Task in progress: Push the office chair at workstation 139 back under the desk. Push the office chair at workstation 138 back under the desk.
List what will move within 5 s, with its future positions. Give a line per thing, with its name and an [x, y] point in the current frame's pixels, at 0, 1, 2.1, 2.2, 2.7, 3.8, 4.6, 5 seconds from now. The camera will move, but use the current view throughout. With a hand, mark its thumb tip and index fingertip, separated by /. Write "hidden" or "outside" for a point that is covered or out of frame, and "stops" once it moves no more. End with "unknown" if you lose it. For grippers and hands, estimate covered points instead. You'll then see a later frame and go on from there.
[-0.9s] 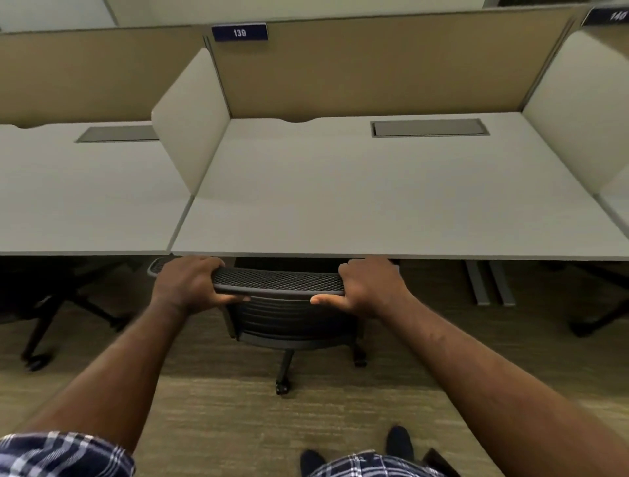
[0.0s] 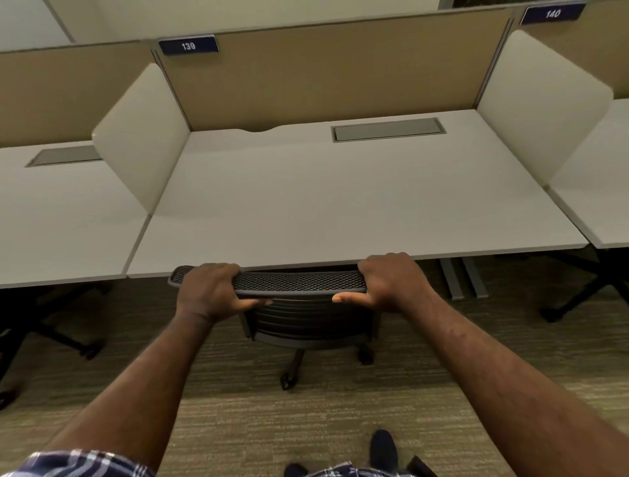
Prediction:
black mesh-back office chair: [305, 315] [366, 280] [370, 287] [370, 287] [359, 302] stops
left hand: [271, 299]/[241, 281] [353, 254]/[312, 250] [353, 263]/[315, 251] [353, 263]/[315, 249] [283, 294]/[248, 256] outside outside outside
right hand: [339, 299]/[372, 281] [419, 253]/[441, 240] [419, 256]/[437, 245] [414, 257]/[426, 243] [317, 281]/[316, 254] outside outside outside

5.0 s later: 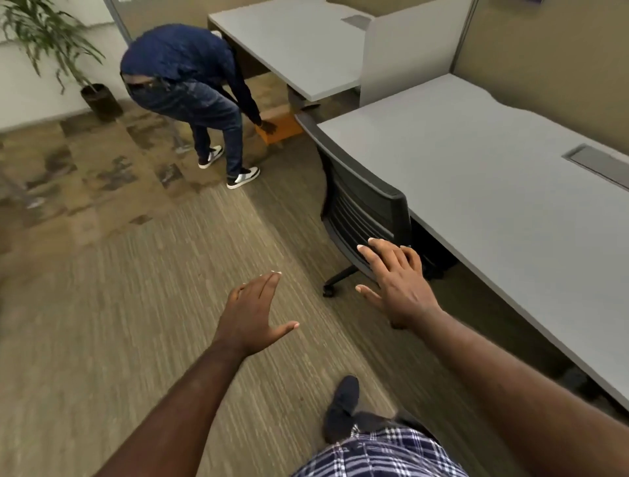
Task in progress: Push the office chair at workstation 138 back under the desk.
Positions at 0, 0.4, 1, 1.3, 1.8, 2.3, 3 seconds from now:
black mesh-back office chair: [364, 207] [364, 207] [347, 225] [354, 237] [361, 249] [381, 262] [419, 294]
left hand: [298, 319]/[277, 271] [311, 211]/[299, 170] [320, 159]/[321, 130] [322, 147]/[329, 135] [332, 161]/[331, 148] [356, 176]/[356, 163] [411, 203]/[400, 188]
right hand: [358, 280]/[364, 240] [359, 205]/[372, 173] [342, 173]/[371, 179] [339, 166]/[372, 184] [352, 180]/[384, 197] [378, 197]/[413, 217] [441, 232]/[477, 252]

